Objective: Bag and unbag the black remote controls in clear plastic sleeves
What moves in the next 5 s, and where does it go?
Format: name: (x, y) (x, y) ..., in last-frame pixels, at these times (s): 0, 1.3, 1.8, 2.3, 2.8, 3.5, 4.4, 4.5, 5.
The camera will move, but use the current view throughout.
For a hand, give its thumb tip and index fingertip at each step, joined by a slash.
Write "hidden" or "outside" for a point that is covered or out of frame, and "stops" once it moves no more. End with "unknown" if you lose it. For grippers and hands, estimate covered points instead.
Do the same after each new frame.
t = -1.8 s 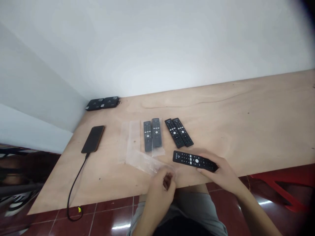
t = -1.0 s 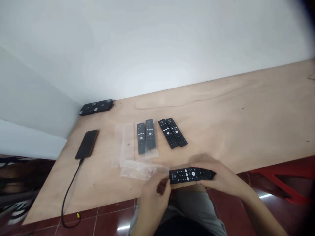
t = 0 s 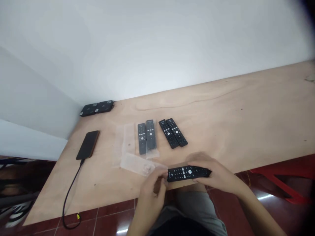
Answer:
black remote control: (188, 172) (184, 168) (180, 171) (176, 172) (171, 173) (149, 180) (170, 179) (174, 177) (184, 177)
clear plastic sleeve: (144, 166) (143, 164) (142, 167) (140, 176) (139, 176) (145, 181) (172, 179) (176, 178) (186, 178)
left hand: (163, 180)/(168, 174) (166, 177)/(170, 168) (166, 181)/(166, 170) (168, 179)/(167, 168) (165, 179)/(164, 168) (167, 175)/(171, 162) (179, 187)/(182, 175) (179, 184)/(184, 175) (162, 164)/(173, 158)
right hand: (193, 180)/(185, 165) (189, 176)/(181, 163) (188, 176)/(179, 166) (185, 177)/(174, 163) (190, 164)/(184, 156) (171, 171)/(166, 160) (186, 184)/(184, 182) (190, 184)/(190, 181) (193, 182)/(194, 185)

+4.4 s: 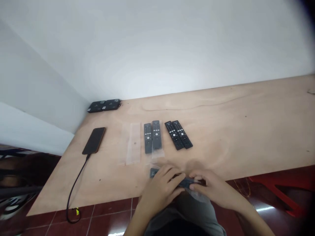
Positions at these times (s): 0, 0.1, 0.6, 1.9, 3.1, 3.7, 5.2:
black remote control: (175, 179) (178, 178) (188, 178) (166, 143) (164, 138) (164, 136) (164, 135)
clear plastic sleeve: (177, 180) (180, 179) (190, 180) (167, 146) (165, 141) stops
black remote control: (174, 135) (174, 135) (174, 135) (174, 135) (174, 135) (174, 135) (176, 172)
left hand: (183, 188)/(187, 176) (183, 185)/(189, 176) (168, 164)/(179, 158) (159, 165)/(162, 165) (158, 165)/(161, 162) (158, 165)/(161, 163) (153, 166)/(153, 161)
right hand: (191, 185)/(188, 183) (195, 185)/(194, 183) (197, 184)/(198, 187) (174, 156)/(173, 157) (170, 160)/(163, 158) (174, 161)/(163, 158) (181, 178)/(177, 168)

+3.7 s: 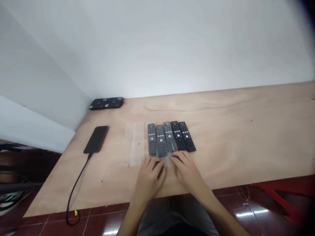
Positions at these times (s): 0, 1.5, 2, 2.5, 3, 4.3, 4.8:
black remote control: (178, 136) (181, 175) (172, 164) (172, 162) (173, 166) (174, 172) (176, 172)
left hand: (163, 167)/(166, 165) (158, 168)/(159, 163) (153, 164)/(150, 163) (151, 164)/(150, 165) (160, 174)/(161, 167) (160, 179)/(161, 166) (154, 181)/(155, 166)
right hand: (179, 163)/(168, 160) (187, 182)/(184, 171) (189, 165)/(190, 156) (190, 162)/(192, 156) (190, 165)/(189, 158) (184, 179)/(179, 163) (185, 179)/(180, 163)

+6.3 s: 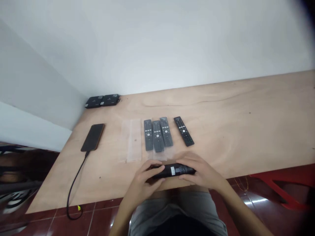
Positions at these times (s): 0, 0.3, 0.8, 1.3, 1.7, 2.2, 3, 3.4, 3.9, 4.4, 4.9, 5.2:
black remote control: (171, 170) (171, 170) (174, 169) (185, 166) (187, 164) (187, 165) (187, 164) (195, 175) (200, 177) (198, 173) (191, 173) (183, 173)
clear plastic sleeve: (134, 140) (134, 140) (134, 140) (134, 140) (137, 139) (137, 140) (136, 140) (148, 163) (150, 171) stops
left hand: (162, 178)/(167, 168) (165, 177)/(170, 167) (169, 169)/(170, 164) (132, 161)/(137, 155) (135, 162)/(140, 155) (138, 163)/(141, 158) (136, 162)/(138, 161) (172, 182)/(172, 185) (175, 176)/(171, 182) (171, 180)/(174, 170) (173, 180)/(176, 171) (176, 178)/(181, 168)
right hand: (179, 179)/(173, 162) (180, 178)/(173, 162) (181, 174)/(176, 160) (188, 170)/(182, 157) (189, 170)/(184, 156) (189, 171)/(184, 157) (189, 170)/(184, 157) (198, 183)/(192, 165) (203, 186)/(194, 169) (201, 182)/(192, 168) (196, 180)/(184, 167) (188, 181)/(176, 169)

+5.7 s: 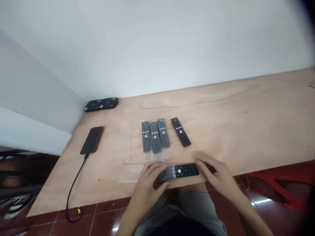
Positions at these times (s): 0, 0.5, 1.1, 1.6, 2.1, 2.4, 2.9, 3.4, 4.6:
black remote control: (177, 172) (164, 173) (162, 175) (174, 181) (189, 152) (182, 142) (171, 135) stops
clear plastic sleeve: (146, 173) (147, 175) (161, 175) (175, 182) (191, 153) (183, 144) (172, 138) (171, 137) (172, 136)
black remote control: (181, 132) (181, 132) (181, 132) (181, 132) (181, 132) (181, 132) (181, 132) (181, 132) (183, 161)
left hand: (165, 180)/(168, 167) (167, 177)/(174, 165) (170, 176)/(175, 162) (176, 184)/(187, 174) (159, 158)/(157, 142) (153, 156)/(156, 147) (154, 159)/(153, 151) (153, 156)/(154, 150) (146, 162)/(150, 159)
right hand: (198, 164)/(193, 157) (185, 167)/(181, 162) (184, 164)/(182, 159) (193, 184)/(204, 193) (206, 161)/(208, 174) (191, 151)/(195, 163) (177, 149)/(177, 145) (177, 148)/(173, 143) (192, 161)/(188, 157)

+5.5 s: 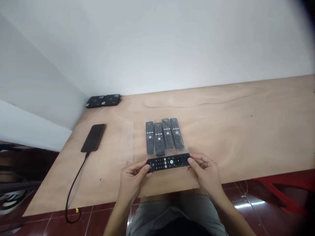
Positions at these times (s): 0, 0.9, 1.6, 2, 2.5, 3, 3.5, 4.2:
black remote control: (169, 162) (167, 171) (169, 175) (171, 174) (174, 170) (175, 171) (175, 172) (174, 175)
left hand: (149, 164)/(148, 161) (158, 171)/(157, 165) (164, 175)/(164, 170) (166, 178)/(167, 169) (157, 177)/(158, 164) (155, 178)/(156, 165) (157, 180)/(157, 165) (166, 183)/(168, 171)
right hand: (188, 158)/(189, 156) (187, 165)/(185, 159) (176, 179)/(171, 167) (177, 178)/(174, 167) (181, 175)/(176, 163) (181, 176)/(178, 164) (181, 176)/(178, 164) (180, 180)/(176, 169)

